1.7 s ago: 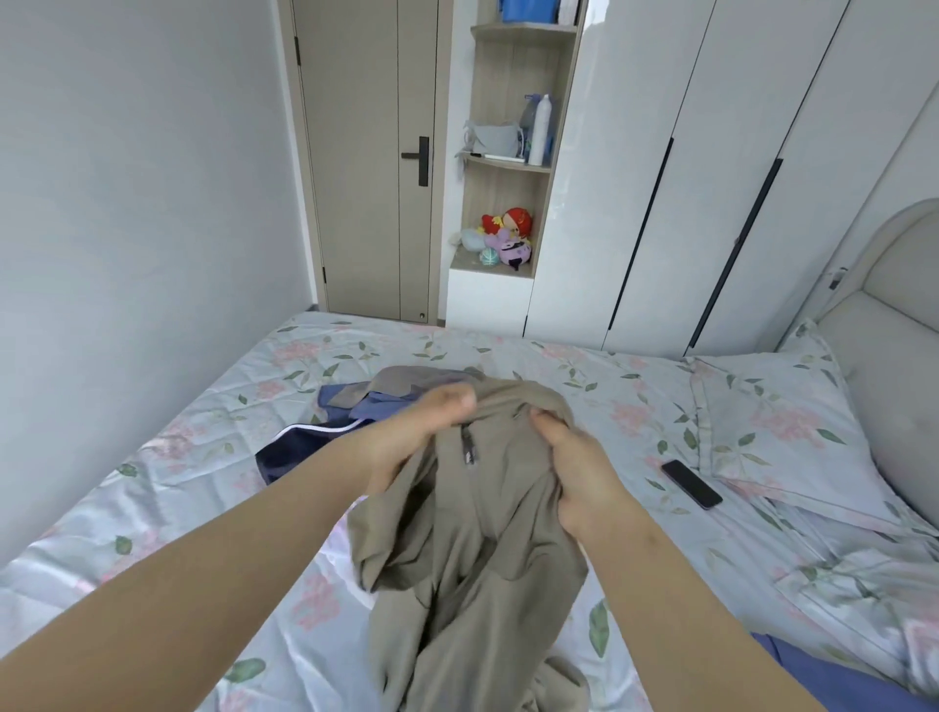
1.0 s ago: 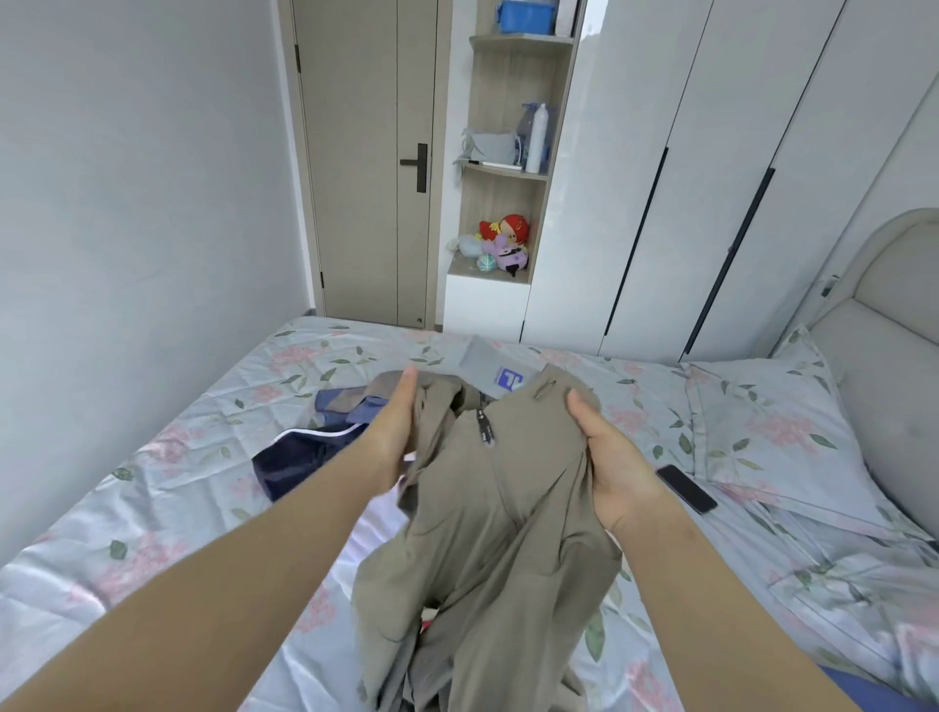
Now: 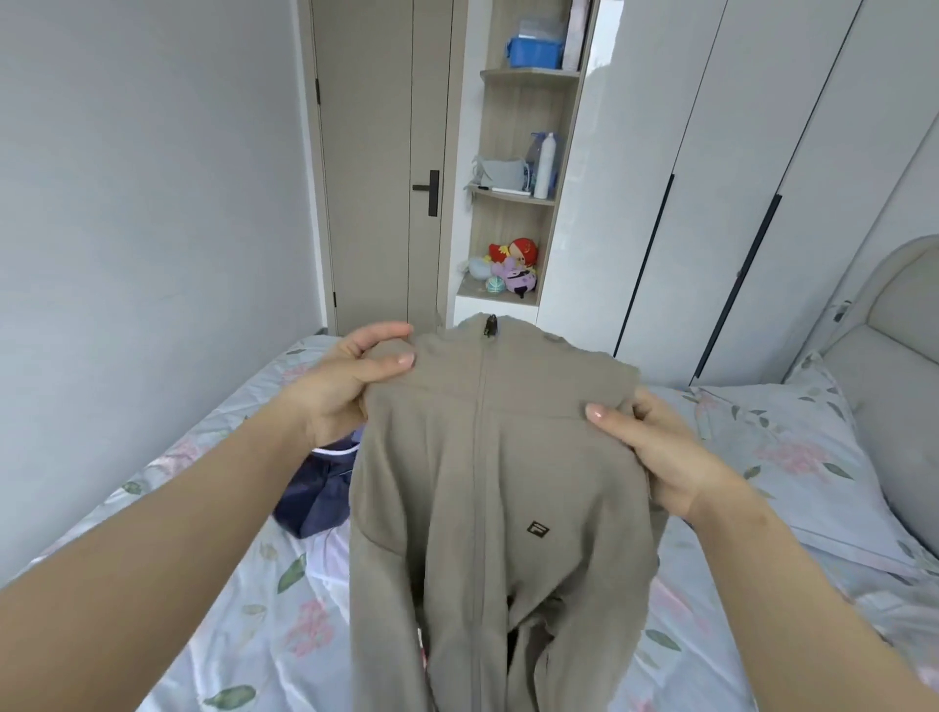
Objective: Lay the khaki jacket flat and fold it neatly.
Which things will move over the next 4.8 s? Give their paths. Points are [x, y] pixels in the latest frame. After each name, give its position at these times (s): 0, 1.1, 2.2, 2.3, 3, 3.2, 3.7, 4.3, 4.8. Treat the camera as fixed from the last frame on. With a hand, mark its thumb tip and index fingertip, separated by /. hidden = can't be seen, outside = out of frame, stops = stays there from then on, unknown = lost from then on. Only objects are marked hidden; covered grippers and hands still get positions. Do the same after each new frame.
khaki hooded jacket: [496, 543] [323, 556] [156, 657] [196, 564] [280, 602] [285, 605] [285, 620] [269, 601] [285, 609]
left hand: [414, 365]/[419, 341] [181, 409]/[215, 417] [152, 496]/[176, 446] [178, 420]/[187, 375] [253, 575]/[270, 546] [238, 666]/[253, 631] outside [169, 691]/[181, 661] outside
right hand: [573, 416]/[580, 414] [465, 325]/[439, 305] [312, 528]/[311, 483] [334, 448]/[337, 406] [346, 587]/[366, 550] [307, 699]/[305, 684] outside outside/[300, 699] outside

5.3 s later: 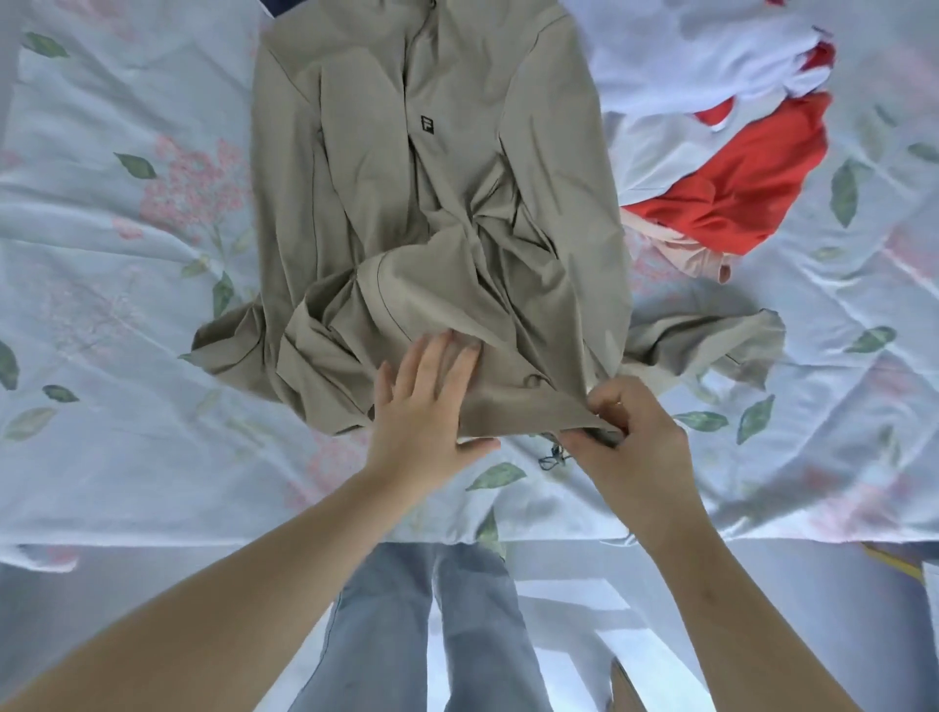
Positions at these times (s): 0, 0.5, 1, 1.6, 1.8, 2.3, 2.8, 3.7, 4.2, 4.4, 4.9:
khaki hooded jacket: [440, 206] [498, 240] [463, 265] [444, 260] [398, 242] [393, 250] [372, 257] [353, 260] [356, 270] [363, 269] [343, 259]
left hand: [487, 448]/[469, 347] [476, 373]/[470, 361] [425, 426]/[429, 404] [282, 352]/[270, 374] [109, 356]/[116, 402] [267, 406]/[257, 395] [106, 351]/[85, 323] [161, 425]/[146, 426] [173, 408]/[176, 398] [153, 376]/[160, 369] [136, 311]/[140, 327]
right hand: [555, 425]/[580, 420] [756, 390]/[780, 411] [611, 492]/[609, 454] [423, 441]/[429, 409] [404, 436]/[419, 399] [376, 455]/[406, 409] [357, 457]/[376, 405] [346, 474]/[361, 427] [406, 498]/[398, 447] [401, 506]/[398, 460] [443, 380]/[443, 389]

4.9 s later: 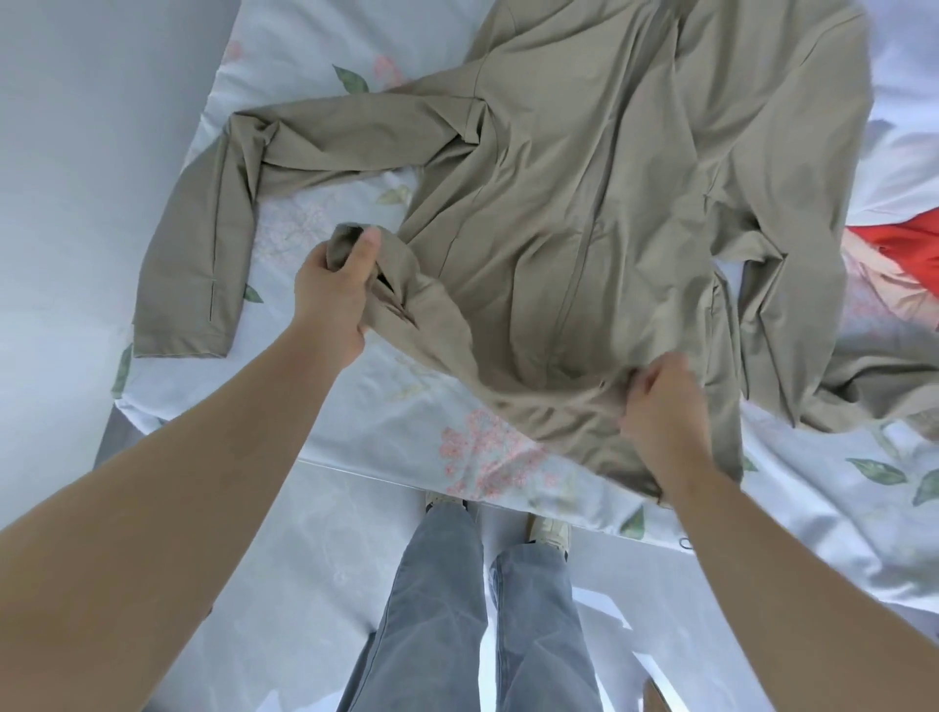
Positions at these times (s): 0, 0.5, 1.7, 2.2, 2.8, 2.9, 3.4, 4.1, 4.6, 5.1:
khaki hooded jacket: [594, 220] [604, 206] [758, 244] [769, 260] [753, 294] [745, 300] [652, 305] [629, 241] [600, 225] [559, 170]
left hand: [373, 228]/[369, 245] [369, 270]/[377, 235] [384, 394]/[353, 430] [391, 453]/[424, 438] [350, 452]/[327, 443] [329, 452]/[323, 458] [368, 499]/[365, 480] [302, 323]/[308, 327] [254, 301]/[259, 283] [131, 191]/[107, 180]
right hand: [644, 366]/[642, 376] [652, 460]/[700, 405] outside outside outside outside [876, 634]/[855, 584] [511, 361]/[518, 343] [425, 312]/[436, 299] [396, 261]/[392, 253]

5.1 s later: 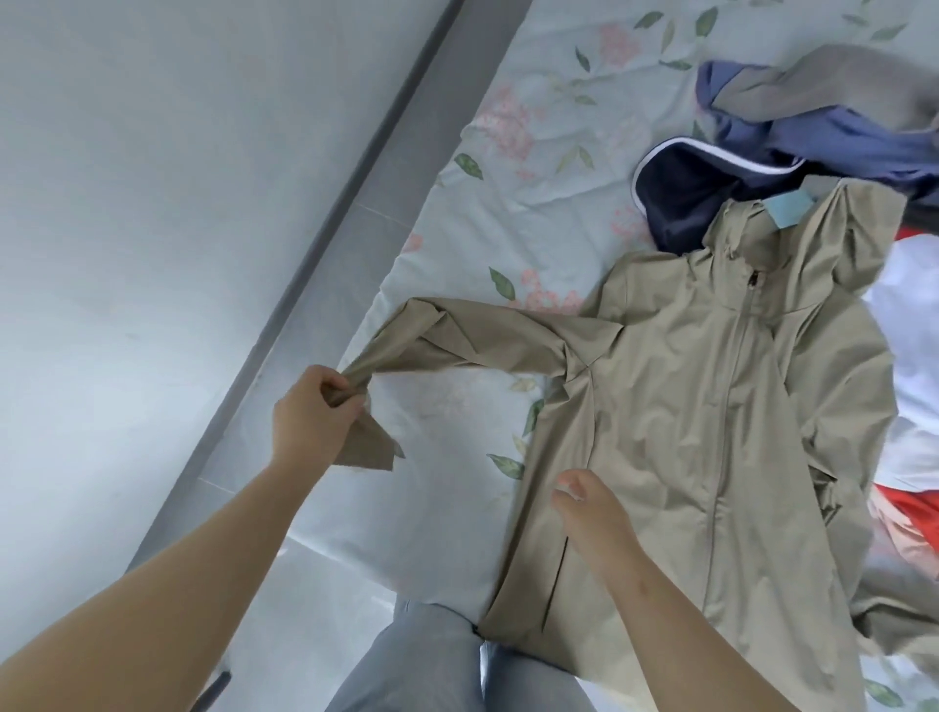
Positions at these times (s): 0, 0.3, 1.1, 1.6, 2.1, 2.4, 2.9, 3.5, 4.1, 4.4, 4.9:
khaki hooded jacket: [704, 477] [756, 512] [853, 591] [862, 597] [758, 529] [751, 503] [786, 534] [713, 486] [686, 431] [665, 419] [658, 433]
left hand: [359, 393]/[347, 385] [343, 293]/[345, 253] outside outside [643, 90]/[739, 37] outside outside [618, 392]/[575, 368] [551, 346]/[551, 338] [525, 322]/[528, 311] [488, 363]/[493, 357]
right hand: [555, 490]/[551, 480] [610, 482]/[598, 477] [602, 308]/[585, 294] [664, 353]/[651, 343] [763, 457]/[760, 446] [900, 554]/[907, 550] outside [772, 478]/[766, 467] [624, 281]/[630, 248] [602, 256]/[599, 251] [601, 328]/[606, 306]

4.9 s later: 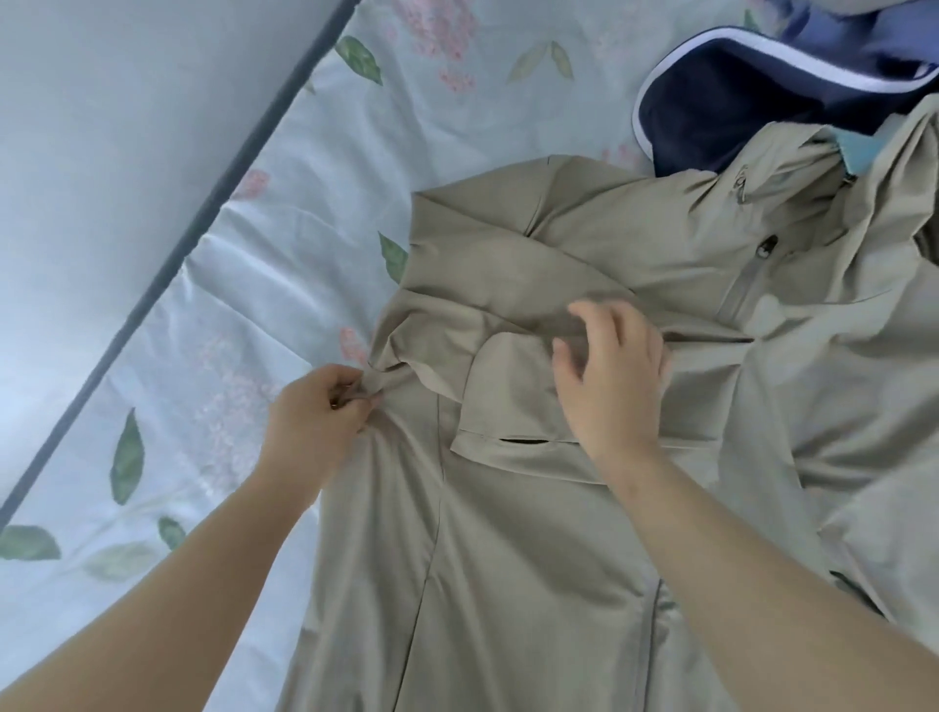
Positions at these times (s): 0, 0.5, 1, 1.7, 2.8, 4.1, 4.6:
khaki hooded jacket: [646, 521] [636, 586] [646, 552] [659, 539] [715, 502] [794, 450] [731, 467]
left hand: [369, 395]/[375, 386] [421, 511]/[399, 512] [376, 495]/[349, 446] [582, 380]/[571, 375] [788, 156]/[807, 163] outside [937, 138]/outside
right hand: [561, 346]/[573, 308] [582, 446]/[607, 394] [712, 405]/[761, 364] [716, 409]/[753, 353] outside outside outside

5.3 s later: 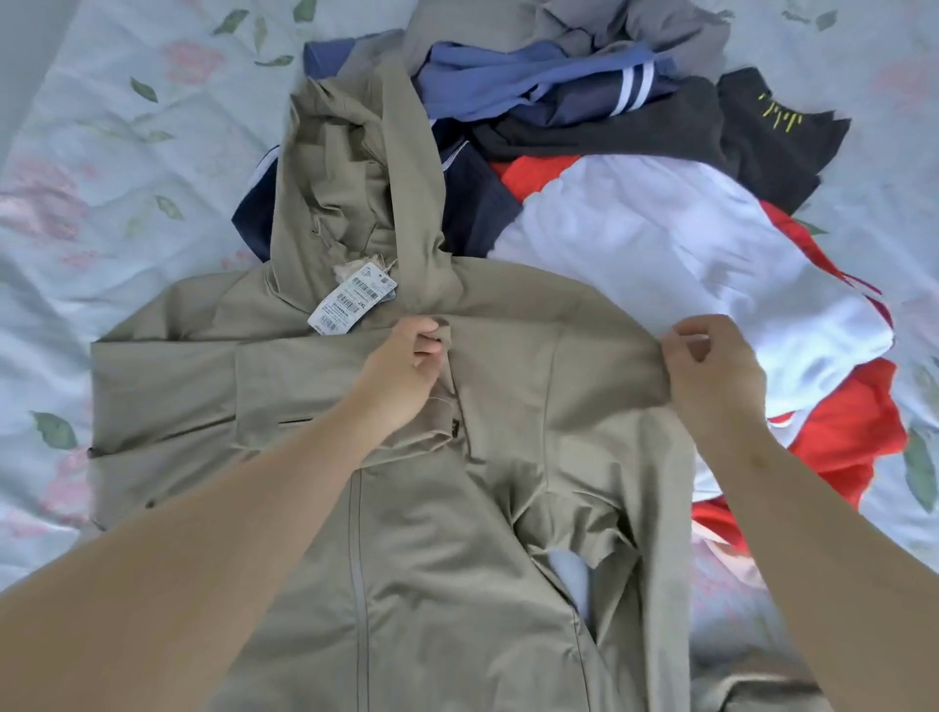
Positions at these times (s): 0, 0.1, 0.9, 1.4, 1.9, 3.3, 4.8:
khaki hooded jacket: [381, 529] [384, 539] [400, 574] [417, 560] [418, 563] hidden hidden
left hand: [437, 355]/[436, 332] [465, 385]/[452, 334] [464, 455]/[460, 431] [463, 406]/[450, 388] [538, 467]/[514, 404] outside outside
right hand: [666, 330]/[671, 326] [648, 364]/[679, 361] [714, 453]/[716, 447] [675, 487]/[726, 475] [642, 683]/[680, 572] unknown

